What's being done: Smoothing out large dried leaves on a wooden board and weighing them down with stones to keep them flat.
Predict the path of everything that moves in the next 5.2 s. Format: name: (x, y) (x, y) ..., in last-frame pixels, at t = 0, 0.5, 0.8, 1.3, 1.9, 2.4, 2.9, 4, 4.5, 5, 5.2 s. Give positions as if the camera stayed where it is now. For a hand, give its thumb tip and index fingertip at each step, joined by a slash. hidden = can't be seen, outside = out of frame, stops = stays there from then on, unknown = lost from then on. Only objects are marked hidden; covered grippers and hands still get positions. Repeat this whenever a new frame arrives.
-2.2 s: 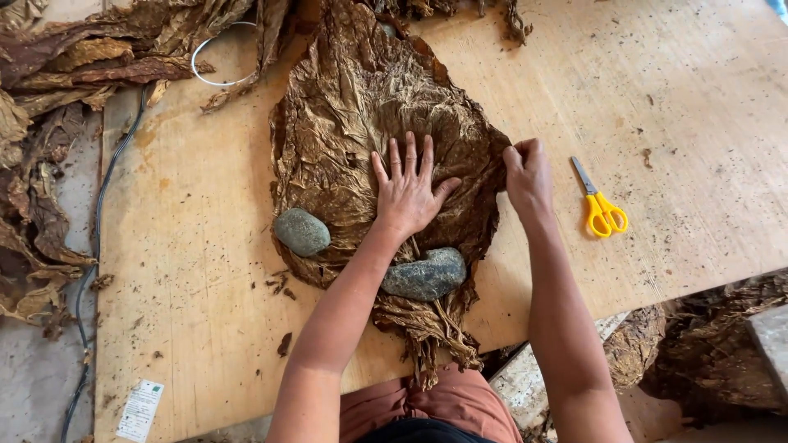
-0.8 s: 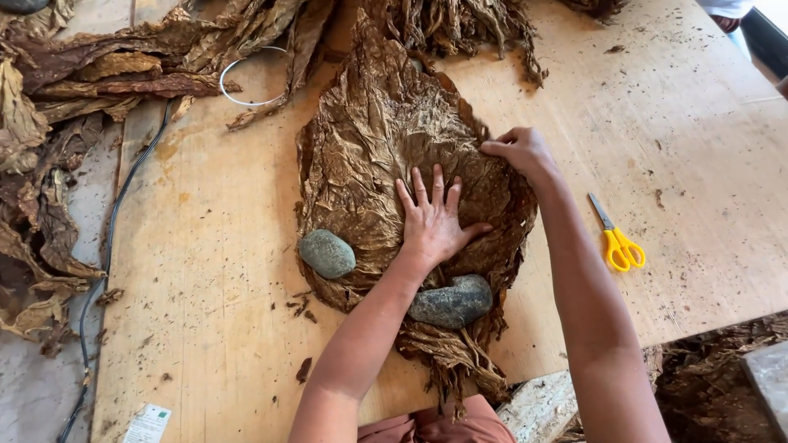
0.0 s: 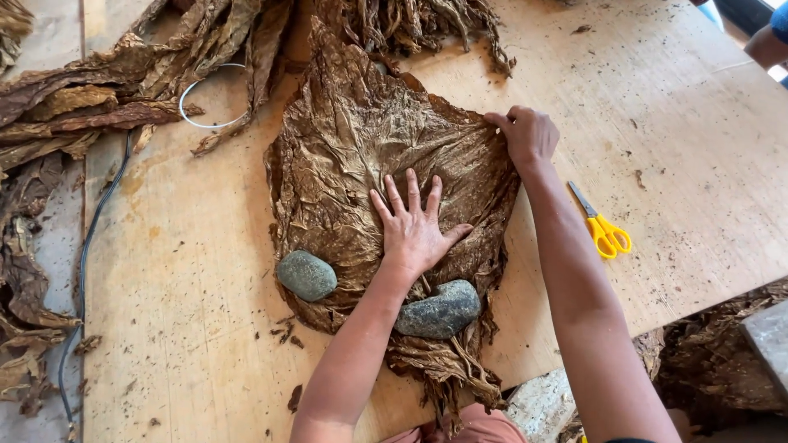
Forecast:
large dried brown leaf: (384, 191) (386, 195) (385, 195) (395, 197) (394, 205) (391, 212) (396, 210) (398, 199) (389, 206) (389, 210) (395, 191)
left hand: (469, 229)/(435, 178) (471, 230)/(437, 178) (474, 231)/(437, 182) (477, 235)/(436, 182) (470, 233)/(435, 178) (468, 232)/(432, 179) (476, 193)/(429, 174) (461, 184)/(434, 160) (453, 200)/(427, 170) stops
right hand: (483, 117)/(506, 128) (521, 118)/(518, 158) (507, 180)/(515, 182) (517, 201)/(537, 209) (516, 261)/(541, 226) (546, 278)/(543, 264) (546, 264)/(550, 241) (488, 156)/(493, 160) (491, 151)/(494, 154) (523, 151)/(524, 154) (525, 149)/(528, 152)

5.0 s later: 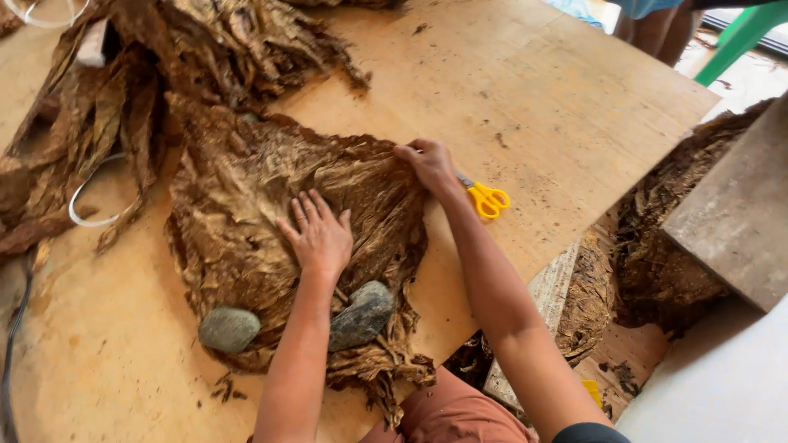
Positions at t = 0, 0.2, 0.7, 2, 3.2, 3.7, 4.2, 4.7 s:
large dried brown leaf: (293, 240) (295, 221) (287, 231) (249, 238) (280, 240) (278, 237) (285, 234) (279, 230)
small angular grey stone: hidden hidden hidden (331, 190) (381, 167) (373, 167) (365, 173) (370, 177)
left hand: (349, 213)/(315, 192) (350, 211)/(314, 191) (359, 206)/(344, 179) (301, 208)/(295, 196) (416, 223)/(389, 208) (414, 231)/(418, 226) (431, 234)/(434, 236) (395, 198)/(399, 193)
right hand: (395, 149)/(399, 151) (397, 147)/(403, 148) (393, 147)/(397, 153) (334, 195)/(324, 175) (387, 167)/(385, 152) (385, 162)/(380, 150) (366, 193)/(370, 168) (382, 161)/(384, 141)

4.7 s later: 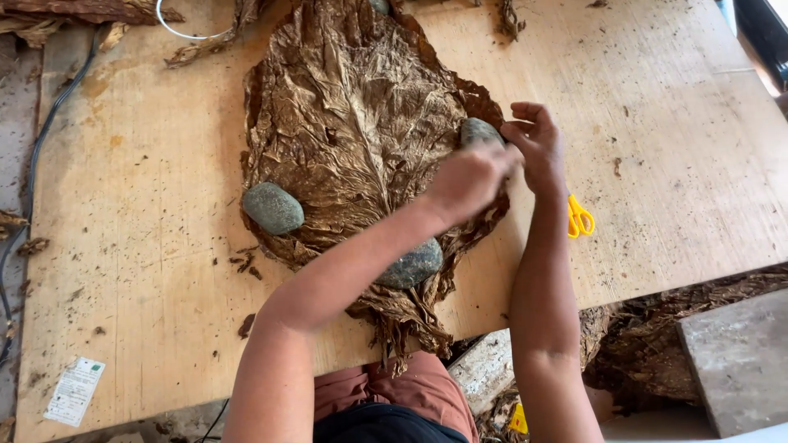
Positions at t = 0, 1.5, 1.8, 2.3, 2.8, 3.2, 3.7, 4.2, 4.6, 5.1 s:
large dried brown leaf: (369, 141) (371, 147) (368, 148) (380, 145) (381, 153) (393, 159) (391, 159) (380, 131) (374, 140) (383, 170)
small angular grey stone: (480, 135) (483, 156) (481, 152) (481, 149) (482, 145) stops
left hand: (502, 170)/(508, 168) (495, 195)/(484, 141) (489, 200)/(484, 140) (430, 128)/(445, 102) (402, 120)/(388, 87) (326, 38)/(334, 28) outside outside outside (371, 182)/(388, 186)
right hand: (502, 126)/(515, 107) (512, 181)/(515, 169) (530, 166)/(532, 152) (463, 147)/(461, 124) (455, 140)/(452, 121) (358, 108)/(363, 76) (356, 97)/(363, 64) (339, 115)/(336, 78) (341, 114)/(338, 77) (340, 130)/(335, 91)

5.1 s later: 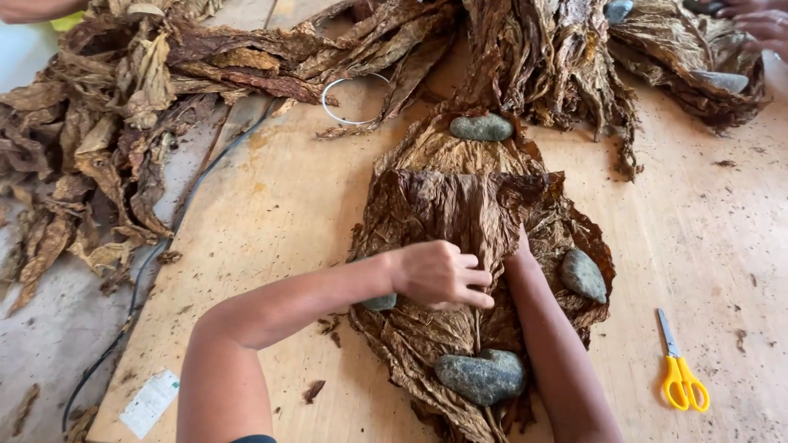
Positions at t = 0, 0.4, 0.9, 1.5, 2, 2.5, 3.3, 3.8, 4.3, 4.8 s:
large dried brown leaf: (470, 271) (470, 274) (470, 274) (470, 274) (471, 270) (473, 251) stops
oblong grey-green stone: (481, 127) (483, 130) (486, 130) (371, 137) (334, 173) stops
left hand: (467, 289)/(483, 299) (457, 124)/(462, 122) (478, 141)/(467, 118) (369, 147)/(353, 124) (431, 203)/(435, 196) (479, 144)/(482, 131) (475, 120)/(479, 110) (446, 94)/(442, 80) (501, 155)/(475, 129) (491, 127)/(472, 109)
right hand: (444, 228)/(447, 192) (466, 242)/(466, 204) (458, 231)/(462, 209) (455, 223)/(475, 229) (461, 221)/(479, 226) (463, 212)/(473, 186) (463, 212)/(471, 190) (466, 212)/(472, 190) (463, 213)/(485, 184) (463, 211)/(487, 185)

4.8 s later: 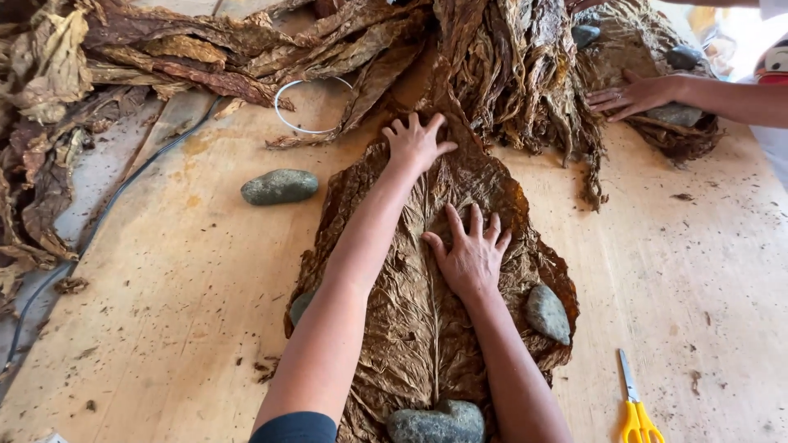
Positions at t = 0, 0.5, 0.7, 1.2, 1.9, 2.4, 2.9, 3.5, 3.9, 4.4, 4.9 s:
oblong grey-green stone: (280, 187) (280, 187) (280, 187) (280, 187) (294, 159) (439, 170) (444, 140) stops
left hand: (457, 145)/(438, 123) (468, 179)/(449, 142) (467, 159)/(444, 135) (426, 102)/(422, 79) (304, 181)/(286, 146) (435, 190)/(439, 151) (437, 156)/(442, 121) (425, 159)/(444, 121) (434, 131)/(451, 123) (442, 152)/(444, 145) (441, 135)/(436, 105)
right hand: (424, 236)/(450, 207) (425, 235)/(461, 207) (426, 235)/(464, 208) (428, 230)/(461, 203) (430, 230)/(459, 204) (433, 230)/(468, 205) stops

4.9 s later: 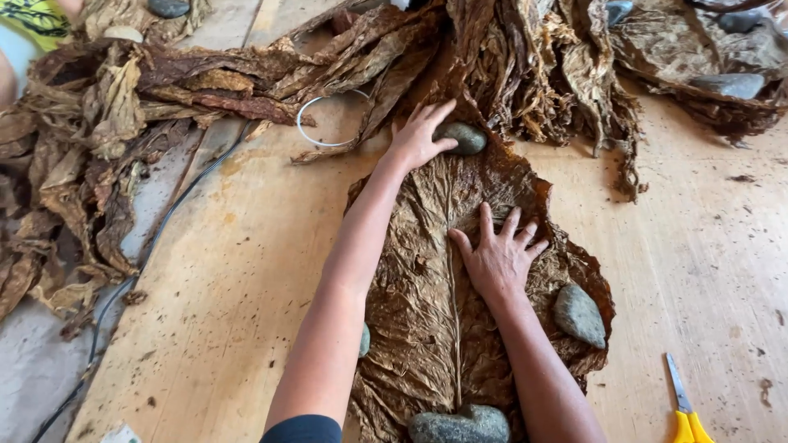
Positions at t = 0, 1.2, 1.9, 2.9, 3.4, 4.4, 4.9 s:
large dried brown leaf: (454, 271) (452, 271) (455, 273) (455, 290) (454, 288) (460, 288) (454, 285)
left hand: (457, 135)/(450, 105) (414, 122)/(409, 122) (463, 117)/(468, 120) (502, 240)/(489, 201) (517, 262)/(497, 208) (529, 285)/(520, 224) (529, 292)/(522, 228)
right hand: (453, 231)/(486, 207) (452, 233)/(484, 209) (455, 233)/(485, 209) (520, 195)/(550, 197) (568, 200)/(581, 203) (578, 219)/(603, 239) (506, 171)/(529, 172)

